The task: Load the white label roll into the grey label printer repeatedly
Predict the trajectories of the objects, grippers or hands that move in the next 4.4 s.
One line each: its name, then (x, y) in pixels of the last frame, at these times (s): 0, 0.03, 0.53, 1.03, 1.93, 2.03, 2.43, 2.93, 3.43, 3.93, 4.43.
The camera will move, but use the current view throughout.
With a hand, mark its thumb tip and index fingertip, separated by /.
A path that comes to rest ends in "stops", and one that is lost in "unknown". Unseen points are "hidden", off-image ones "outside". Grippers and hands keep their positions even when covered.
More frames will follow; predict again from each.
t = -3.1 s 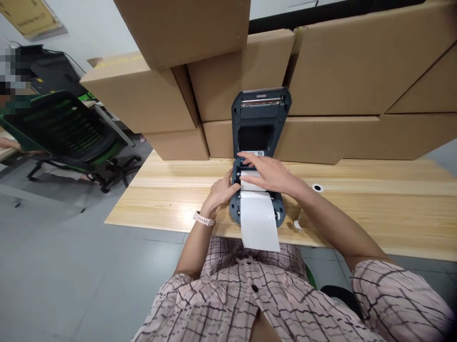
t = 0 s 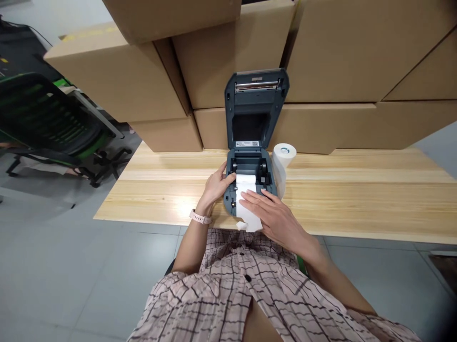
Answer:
right hand: (251, 220)/(236, 202) (254, 215)/(236, 203) (258, 215)/(240, 206) (259, 215)/(242, 208) (241, 224)/(240, 205) (240, 224)/(240, 206) (246, 220)/(240, 206) (243, 262)/(237, 229) (244, 263)/(237, 228) (245, 263)/(236, 228) (276, 204)/(261, 196)

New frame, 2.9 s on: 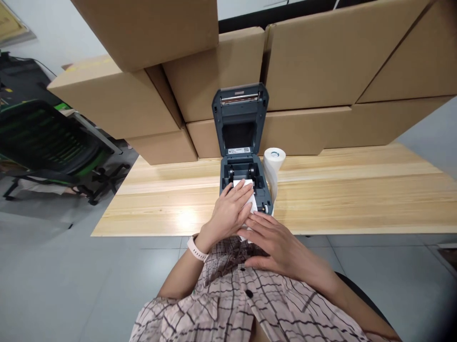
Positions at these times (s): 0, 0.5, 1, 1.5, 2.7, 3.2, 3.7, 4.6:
left hand: (250, 203)/(258, 192) (244, 203)/(252, 193) (245, 204)/(253, 193) (246, 207)/(254, 195) (245, 208)/(254, 200) (259, 219)/(256, 197) (259, 223)/(257, 198) (261, 226)/(261, 200)
right hand: (242, 267)/(234, 234) (243, 268)/(234, 233) (243, 268)/(233, 233) (267, 205)/(253, 198) (248, 161)/(240, 159) (242, 168)/(227, 169) (249, 171)/(226, 170) (249, 171)/(226, 169)

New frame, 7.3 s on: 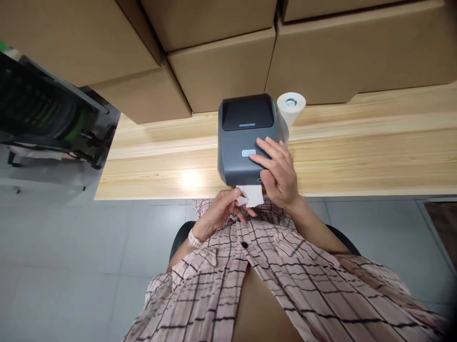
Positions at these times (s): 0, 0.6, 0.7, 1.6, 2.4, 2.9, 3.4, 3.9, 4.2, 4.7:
grey label printer: (248, 141) (246, 139) (245, 139) (244, 99) stops
large white label roll: (289, 110) (289, 110) (289, 110) (289, 110) (289, 110) (289, 110) (289, 110) (294, 92) (244, 135) (245, 137)
small white label roll: (246, 145) (246, 145) (246, 145) (246, 145) (256, 143) (315, 143) stops
left hand: (245, 190)/(254, 206) (247, 192)/(242, 210) (232, 189)/(232, 210) (234, 147)/(223, 128) (228, 143)/(224, 116) (226, 142)/(224, 117) (223, 145)/(223, 112) (224, 145)/(221, 111) (224, 145)/(219, 113) (223, 145)/(223, 114)
right hand: (263, 171)/(247, 157) (244, 171)/(243, 157) (245, 171)/(243, 159) outside (258, 153)/(237, 130) (308, 150)/(303, 131) (296, 125)/(293, 94) (284, 109)/(264, 101) (240, 153)/(232, 134) (239, 153)/(235, 137)

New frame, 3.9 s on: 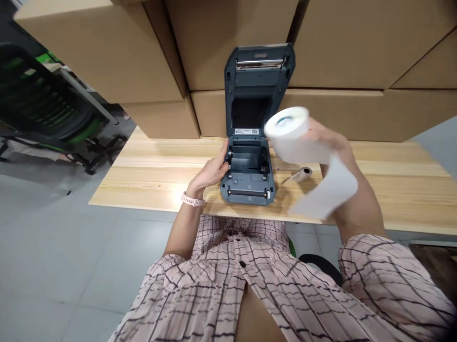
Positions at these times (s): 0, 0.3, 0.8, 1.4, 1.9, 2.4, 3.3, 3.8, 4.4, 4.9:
grey label printer: (250, 132) (250, 131) (251, 131) (251, 131) (252, 130) (252, 130) (249, 154) (248, 165) stops
large white label roll: (289, 134) (247, 160) stops
left hand: (228, 166)/(229, 138) (228, 166)/(227, 139) (227, 166)/(230, 140) (227, 164)/(232, 141) (242, 171)/(250, 150) (261, 199)/(266, 176) (249, 241)/(265, 226) (239, 180)/(221, 157) (230, 199)/(217, 181) (251, 218)/(237, 241)
right hand: (282, 145)/(265, 136) (243, 174)/(237, 157) (241, 175)/(239, 161) (239, 200)/(233, 181) (234, 215)/(231, 194) (239, 222)/(230, 211) unknown

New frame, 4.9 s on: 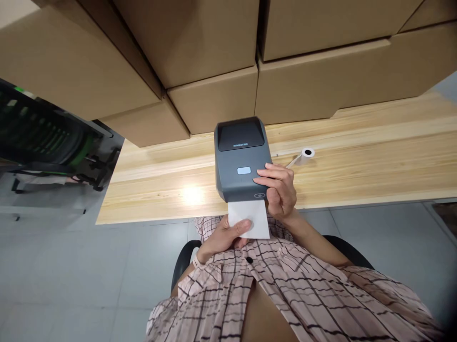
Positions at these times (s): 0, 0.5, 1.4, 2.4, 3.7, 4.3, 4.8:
grey label printer: (243, 160) (244, 159) (244, 160) (238, 120) (242, 125) stops
large white label roll: (240, 153) (240, 153) (240, 153) (240, 153) (278, 133) stops
small white label roll: (306, 155) (306, 155) (306, 155) hidden hidden (302, 156) (276, 159)
left hand: (252, 217)/(243, 240) (236, 211)/(233, 223) (234, 199)/(214, 172) (226, 160)/(220, 138) (223, 163)/(221, 144) stops
right hand: (270, 190)/(253, 181) (256, 188)/(244, 172) (258, 198)/(263, 169) unknown

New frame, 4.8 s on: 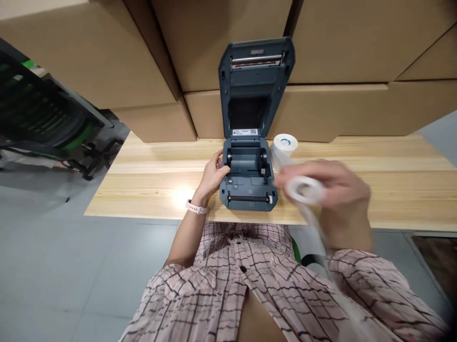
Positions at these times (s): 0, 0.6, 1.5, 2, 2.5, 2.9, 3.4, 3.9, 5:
grey label printer: (249, 133) (249, 132) (249, 132) (249, 132) (250, 131) (248, 169) stops
small white label roll: (279, 173) (248, 172) (249, 172) (247, 172) (247, 172) hidden hidden hidden hidden
left hand: (228, 170)/(227, 150) (229, 169)/(227, 150) (236, 164)/(222, 145) (235, 162)/(220, 144) (220, 175)/(220, 167) (228, 181)/(212, 157) (232, 192)/(217, 171) (259, 214)/(256, 225) (218, 202)/(226, 219)

